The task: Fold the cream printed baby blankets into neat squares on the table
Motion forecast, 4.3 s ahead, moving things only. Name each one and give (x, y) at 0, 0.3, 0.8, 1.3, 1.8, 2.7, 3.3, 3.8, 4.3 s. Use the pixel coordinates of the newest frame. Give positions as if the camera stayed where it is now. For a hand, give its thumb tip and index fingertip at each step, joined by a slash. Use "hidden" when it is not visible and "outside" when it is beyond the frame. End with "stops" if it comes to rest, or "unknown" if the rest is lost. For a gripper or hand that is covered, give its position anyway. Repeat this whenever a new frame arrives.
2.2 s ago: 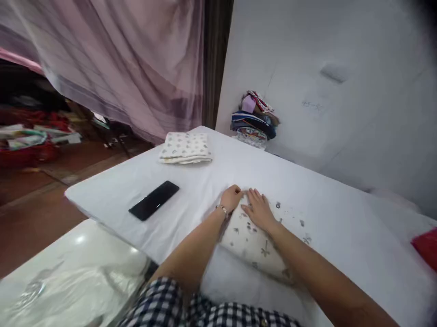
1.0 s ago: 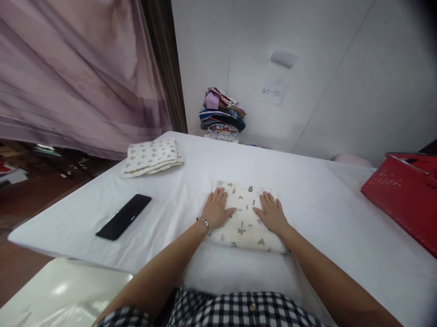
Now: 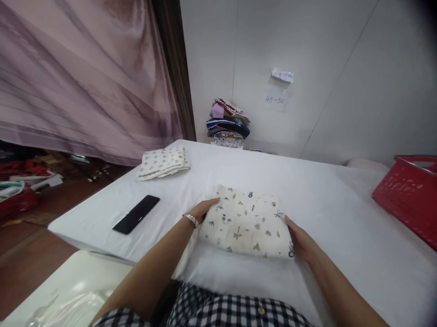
cream blanket with palm tree print: (247, 223) (248, 224) (247, 224) (247, 221) (249, 221) (257, 199) (263, 204) (265, 210) (301, 216)
left hand: (221, 200)/(223, 206) (222, 202)/(225, 204) (223, 208)/(221, 200) (222, 208)/(221, 199) (229, 205)/(227, 195) (270, 201)/(261, 183) (261, 187)/(260, 180) (255, 206)/(252, 198) (269, 213)/(263, 203)
right hand: (282, 217)/(272, 222) (277, 218)/(269, 218) (275, 222)/(273, 212) (275, 222)/(274, 209) (274, 219)/(273, 202) (257, 216)/(269, 189) (266, 211)/(266, 190) (278, 214)/(262, 210) (319, 217)/(314, 197)

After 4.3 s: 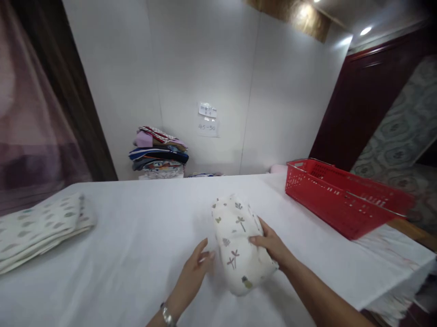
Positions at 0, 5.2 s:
cream blanket with mushroom print: (40, 231) (167, 201)
left hand: (212, 254)/(208, 241) (123, 202)/(134, 197)
right hand: (253, 239)/(248, 216) (219, 288)/(209, 276)

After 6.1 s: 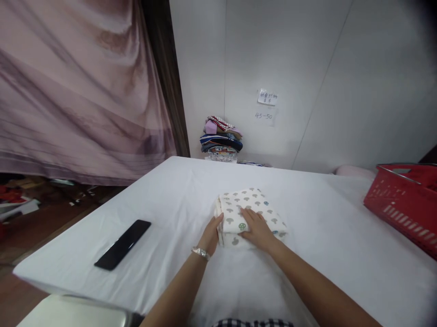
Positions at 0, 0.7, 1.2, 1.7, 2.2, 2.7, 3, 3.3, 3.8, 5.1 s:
cream blanket with mushroom print: (250, 214) (272, 206) (266, 216) (246, 218) (245, 219) (245, 220) (247, 218) (244, 219) (245, 219) (254, 226)
left hand: (224, 214)/(228, 209) (228, 224)/(224, 215) (226, 205)/(224, 197) (200, 200)/(197, 194) (221, 200)/(226, 192) (221, 196)/(224, 195) (215, 209)/(221, 208) (218, 224)/(225, 223) (218, 220)/(224, 216) (198, 220)/(208, 217)
right hand: (243, 233)/(240, 211) (317, 186)/(305, 182) (306, 215)/(306, 216) (292, 235)/(291, 239) (275, 203)/(268, 194) (275, 199)/(270, 196) (288, 212)/(281, 208) (296, 224)/(288, 222) (287, 230)/(280, 222) (331, 274)/(312, 264)

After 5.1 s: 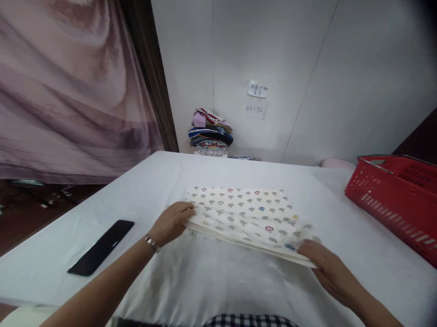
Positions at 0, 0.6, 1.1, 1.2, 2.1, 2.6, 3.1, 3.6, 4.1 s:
cream blanket with mushroom print: (242, 220) (240, 239) (244, 175) (247, 145) (251, 193) (252, 202) (255, 204) (257, 204) (253, 203)
left hand: (184, 218)/(196, 214) (176, 279)/(179, 285) (203, 142)/(199, 141) (201, 106)/(194, 105) (204, 214)/(214, 213) (196, 229)/(200, 221) (201, 221)/(198, 213) (216, 219)/(215, 207) (212, 218)/(211, 218)
right hand: (313, 261)/(297, 253) (310, 303)/(295, 300) (292, 153)/(299, 152) (306, 119)/(316, 120) (309, 233)/(295, 226) (307, 256)/(295, 242) (262, 248)/(255, 239) (216, 213)/(214, 207) (215, 215)/(214, 212)

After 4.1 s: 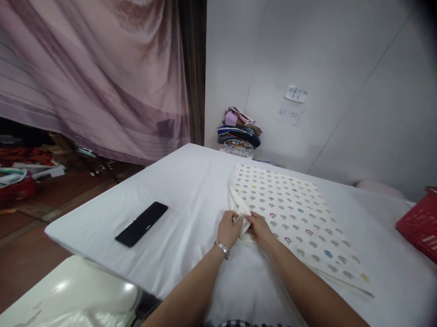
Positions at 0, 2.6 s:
cream blanket with mushroom print: (288, 213) (295, 219)
right hand: (244, 216)/(242, 213) outside

